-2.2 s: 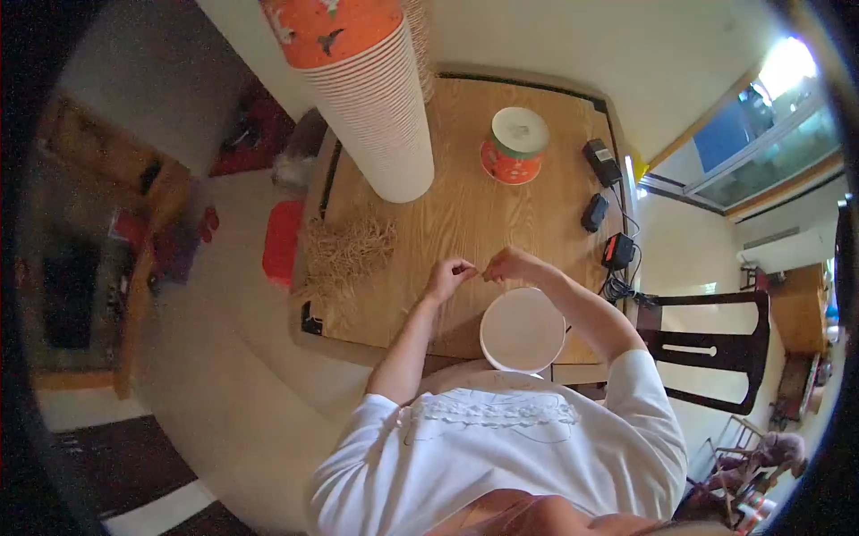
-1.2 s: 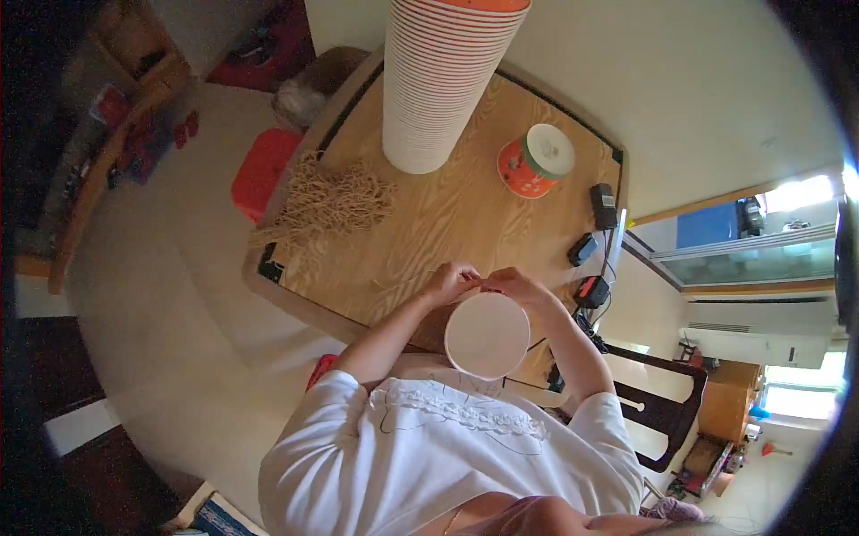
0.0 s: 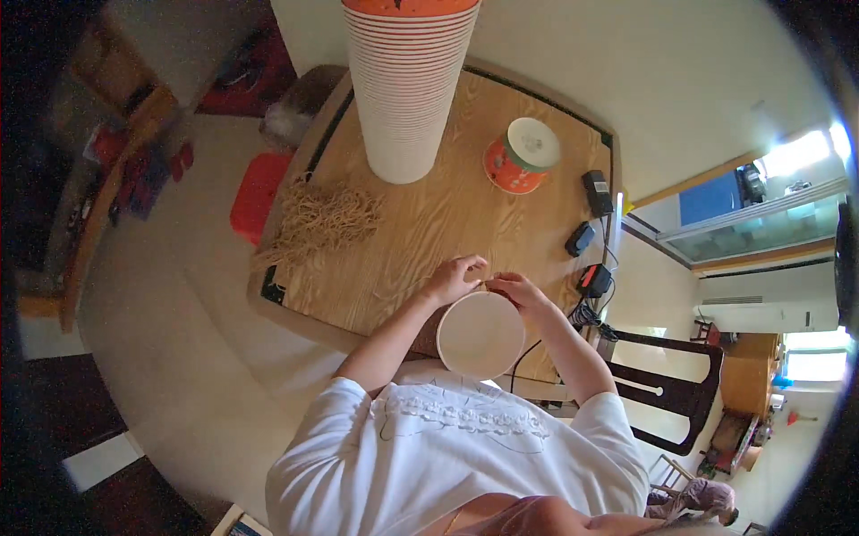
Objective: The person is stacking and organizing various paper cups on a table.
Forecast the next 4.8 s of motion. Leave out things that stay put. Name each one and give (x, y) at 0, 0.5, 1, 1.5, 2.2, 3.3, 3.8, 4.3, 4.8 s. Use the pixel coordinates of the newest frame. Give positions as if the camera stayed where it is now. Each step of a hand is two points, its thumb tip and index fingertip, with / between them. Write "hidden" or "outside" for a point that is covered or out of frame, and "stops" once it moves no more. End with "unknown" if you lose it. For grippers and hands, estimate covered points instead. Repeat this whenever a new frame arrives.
orange Halloween paper cup: (481, 334) (475, 334) (474, 333) (491, 276) (461, 304) (440, 320) (438, 319) (437, 318) (430, 312)
piece of tan twine: (483, 281) (486, 283) (479, 285) (437, 256) hidden (455, 306) (454, 304) (456, 300) (456, 276)
left hand: (480, 276)/(478, 273) (483, 278)/(482, 276) (468, 278)/(466, 277) (389, 274)/(402, 263) (434, 276)/(434, 261) (452, 308)/(454, 307) (450, 307)/(452, 305) (452, 303)/(451, 301) (446, 282)/(444, 284)
right hand: (489, 281)/(488, 287) (491, 282)/(487, 290) (491, 291)/(489, 292) (513, 318)/(509, 310) (492, 272)/(495, 261) (472, 302)/(466, 294) (468, 296)/(465, 306) (466, 303)/(463, 302) (472, 275)/(469, 268)

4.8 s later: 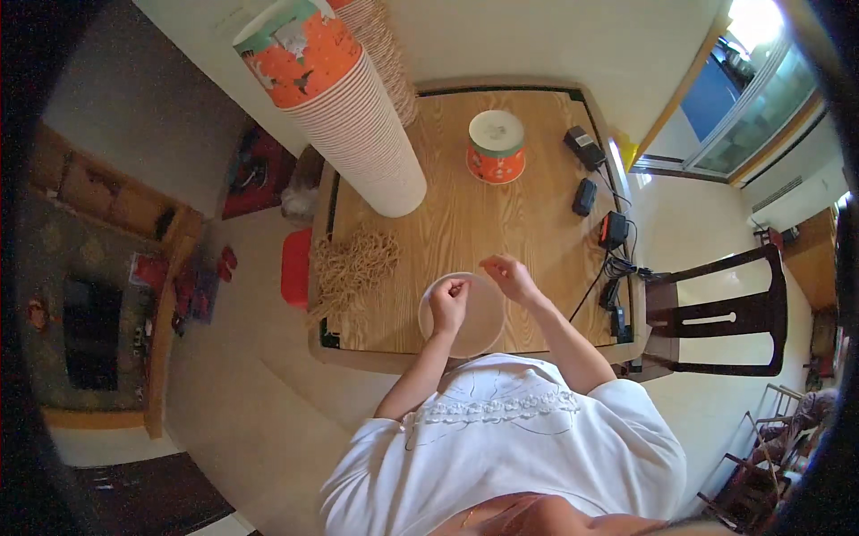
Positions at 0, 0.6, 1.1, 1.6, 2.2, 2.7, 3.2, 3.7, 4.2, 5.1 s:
orange Halloween paper cup: (462, 315) (461, 314) (458, 315) (491, 314) (505, 317) (511, 317) (508, 318) (507, 318) (513, 319) (514, 321)
left hand: (466, 283)/(465, 286) (468, 281)/(466, 285) (467, 285)/(461, 280) (469, 276)/(462, 277) (480, 276)/(483, 277) (483, 279)/(486, 281) (480, 284)/(480, 285) (480, 284)/(479, 287) (480, 286)/(477, 287) (481, 295)/(482, 287)

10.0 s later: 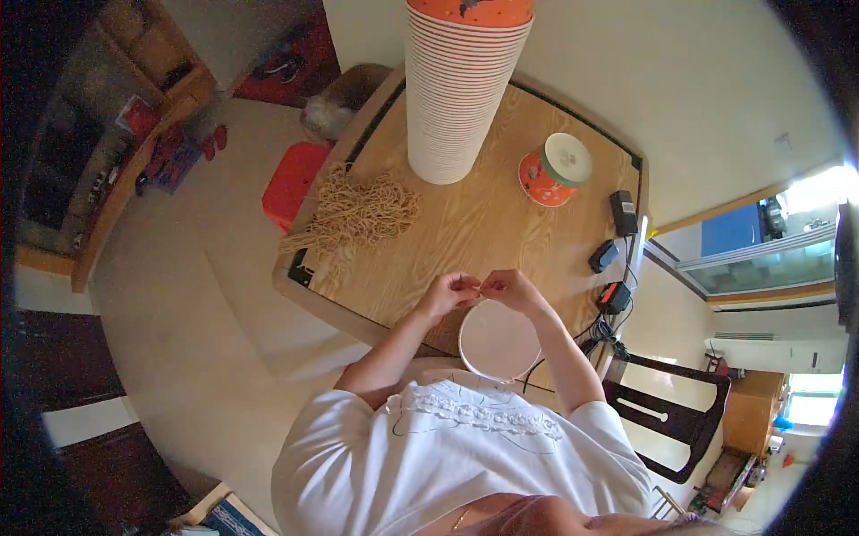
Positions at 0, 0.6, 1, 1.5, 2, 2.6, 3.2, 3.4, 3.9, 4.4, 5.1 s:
orange Halloween paper cup: (499, 340) (500, 338) (500, 338) (502, 339) (500, 338) (498, 333) (501, 330) (502, 330) (501, 332) (494, 323) (481, 325)
piece of tan twine: (481, 291) (483, 290) (483, 289) (482, 289) (483, 290) (480, 285) (505, 298) (510, 300) (519, 302) (504, 288) (488, 311)
left hand: (477, 292)/(478, 285) (481, 287)/(480, 285) (480, 289)/(480, 286) (477, 284)/(478, 287) (477, 283)/(477, 289) (478, 276)/(479, 277) (500, 271)/(500, 272) (501, 273)/(503, 276) (499, 285)/(498, 287) (486, 295)/(484, 289) (480, 318)/(475, 313)
right hand: (483, 293)/(485, 292) (487, 289)/(488, 290) (487, 291)/(489, 289) (487, 291)/(488, 289) (488, 289)/(491, 288) (484, 285)/(490, 284) (508, 272)/(508, 275) (511, 270)/(511, 273) (518, 268)/(518, 272) (526, 281)/(525, 282) (495, 298)/(494, 299)

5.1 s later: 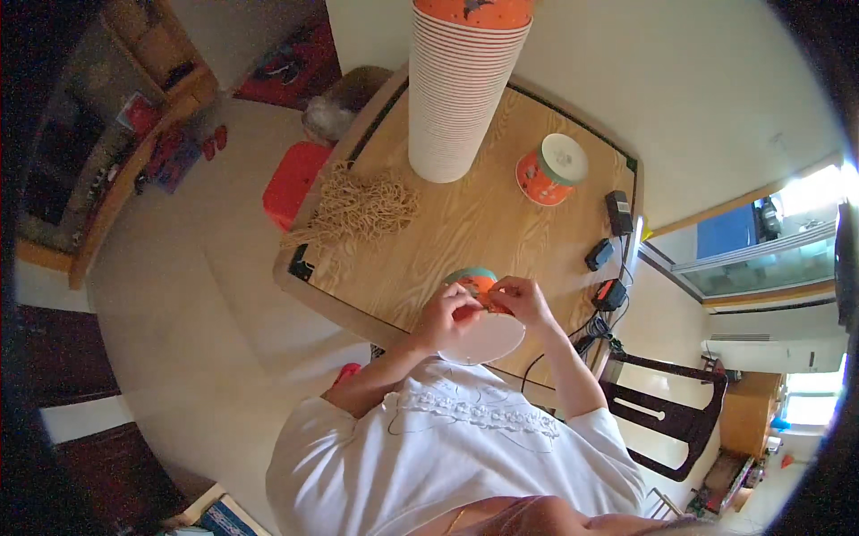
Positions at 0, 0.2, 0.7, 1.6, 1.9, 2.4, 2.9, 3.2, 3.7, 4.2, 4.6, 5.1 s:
orange Halloween paper cup: (479, 319) (475, 317) (471, 314) (471, 315) (473, 314) (493, 288) (556, 248) (602, 195) (588, 159) (567, 167) (561, 175) (551, 166)
piece of tan twine: (486, 306) (486, 298) (482, 294) (484, 292) (489, 294) (517, 284) (557, 274) hidden hidden hidden hidden hidden
left hand: (479, 312)/(473, 307) (483, 297)/(474, 292) (479, 297)/(471, 289) (477, 299)/(469, 299) (471, 306)/(462, 292) (453, 291)/(453, 271) (504, 249)/(515, 219) (517, 225)/(522, 208) (521, 194)/(524, 191) (524, 202)/(527, 199) stops
right hand: (492, 293)/(492, 294) (493, 289)/(492, 289) (491, 287)/(490, 286) (491, 285)/(490, 286) (493, 287)/(492, 287) (535, 286)/(529, 278) (599, 259)/(603, 236) (637, 225)/(645, 214) (628, 187)/(628, 176) (608, 184)/(606, 171) (599, 196)/(596, 183) (589, 192)/(585, 174)

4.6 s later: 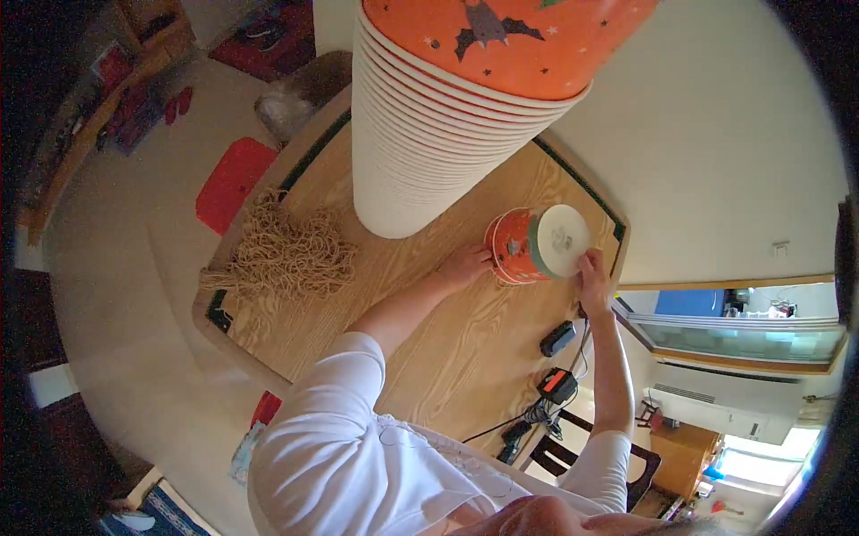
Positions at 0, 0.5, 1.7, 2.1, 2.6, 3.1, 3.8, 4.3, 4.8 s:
orange Halloween paper cup: (499, 36) (499, 36) (499, 36) (499, 36) (499, 36) (499, 36) outside outside (428, 366)
left hand: (489, 268)/(496, 263) (489, 267)/(497, 259) (484, 269)/(491, 263) (485, 269)/(492, 259) (486, 273)/(493, 266) (458, 306)/(459, 294) (366, 354)/(371, 347) (319, 365)/(321, 357) (337, 385)/(333, 333)
right hand: (577, 276)/(578, 260) (569, 279)/(570, 260) (564, 285)/(554, 269) (563, 285)/(553, 269) (562, 282)/(552, 269) (551, 283)/(548, 265) unknown

